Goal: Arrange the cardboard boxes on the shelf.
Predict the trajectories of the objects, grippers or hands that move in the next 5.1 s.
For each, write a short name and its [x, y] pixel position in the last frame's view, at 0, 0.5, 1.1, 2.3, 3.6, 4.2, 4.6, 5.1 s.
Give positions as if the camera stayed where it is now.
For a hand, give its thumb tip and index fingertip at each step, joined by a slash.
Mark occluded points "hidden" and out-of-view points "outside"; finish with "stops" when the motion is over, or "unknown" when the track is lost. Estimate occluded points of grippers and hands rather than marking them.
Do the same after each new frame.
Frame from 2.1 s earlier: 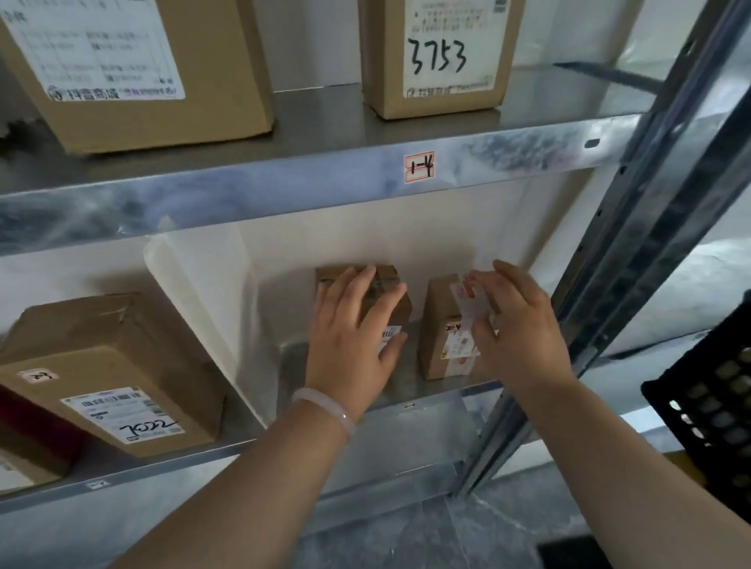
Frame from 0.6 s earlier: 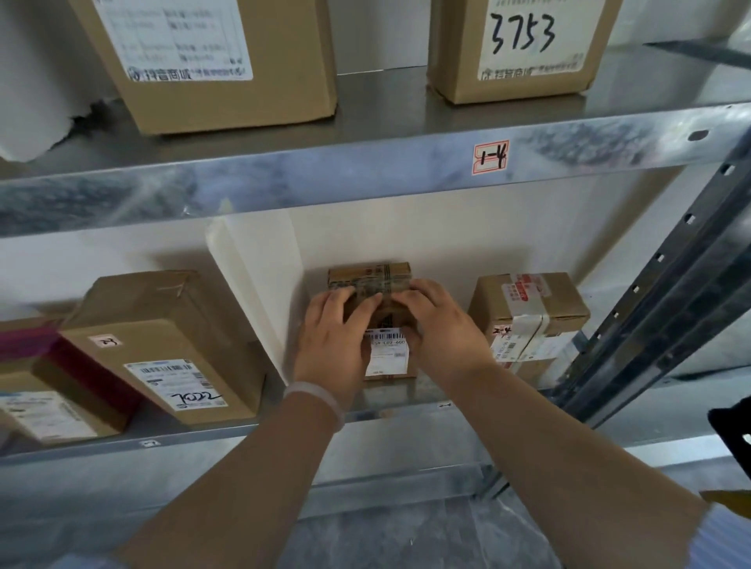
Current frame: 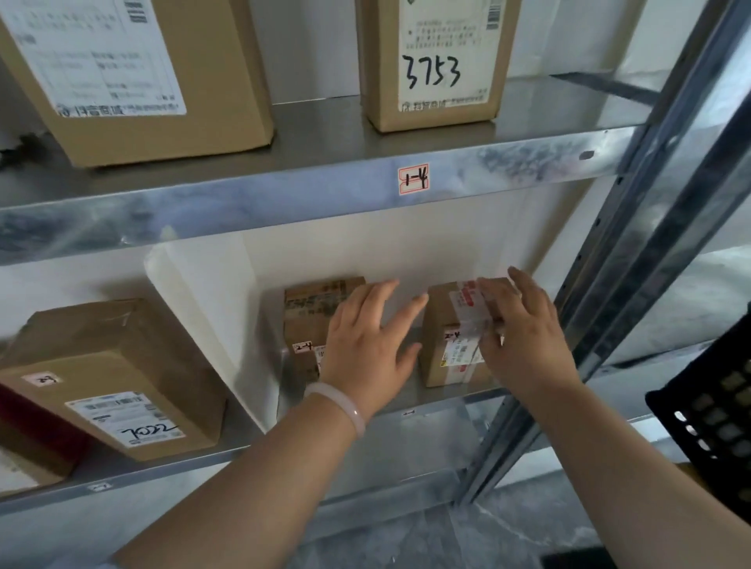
small cardboard box with red and white tape: [461, 333] [444, 318] [440, 314] [440, 314] hidden hidden hidden hidden
tall cardboard box marked 7022: [117, 381] [117, 381] [117, 381] [167, 362] [240, 345] stops
cardboard box with pink tape: [33, 446] [33, 446] [33, 446] [33, 446] outside outside outside outside
left hand: [411, 343]/[414, 297] [420, 331]/[425, 293] [377, 355]/[380, 307] [91, 376]/[55, 318] outside outside outside outside
right hand: [490, 331]/[487, 279] [461, 321]/[460, 275] [404, 350]/[411, 293] [133, 366]/[116, 300] outside outside outside outside

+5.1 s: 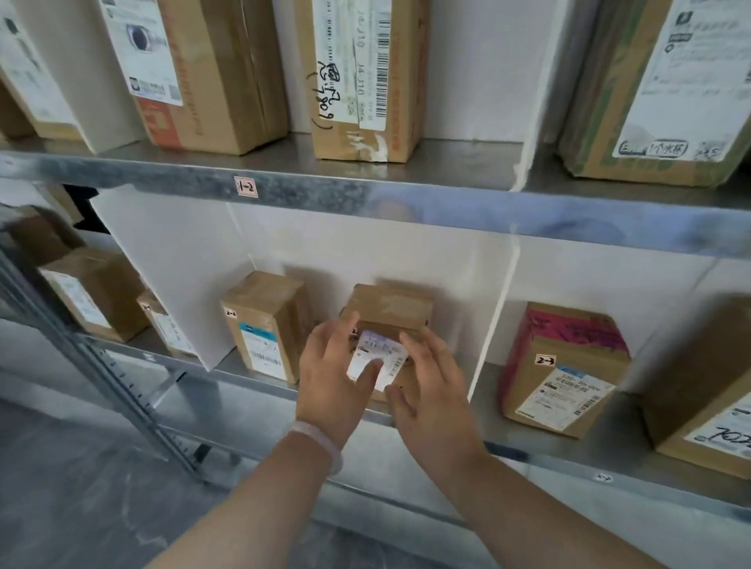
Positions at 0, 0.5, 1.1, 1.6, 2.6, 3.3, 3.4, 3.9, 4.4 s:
cardboard box with tilted white label: [387, 338] [399, 336] [409, 338] stops
cardboard box with teal-striped label: [269, 326] [269, 326] [269, 326] [271, 322] [282, 303] [270, 308] stops
small cardboard box with green markings: [168, 325] [168, 325] [168, 325] [168, 325] [168, 325] [168, 325] [168, 325] [173, 301] [155, 288]
left hand: [372, 363]/[352, 315] [373, 332]/[369, 294] [336, 342]/[325, 300] [249, 319]/[230, 283] [253, 319]/[248, 279] [137, 322]/[130, 290] [136, 314]/[133, 284] [161, 311]/[167, 288] [138, 295]/[148, 270]
right hand: [391, 386]/[401, 333] [401, 356]/[424, 307] [342, 352]/[354, 303] [267, 344]/[274, 296] [257, 342]/[276, 288] [98, 348]/[106, 304] [103, 345]/[117, 297] [137, 325]/[173, 287] [130, 317]/[150, 271]

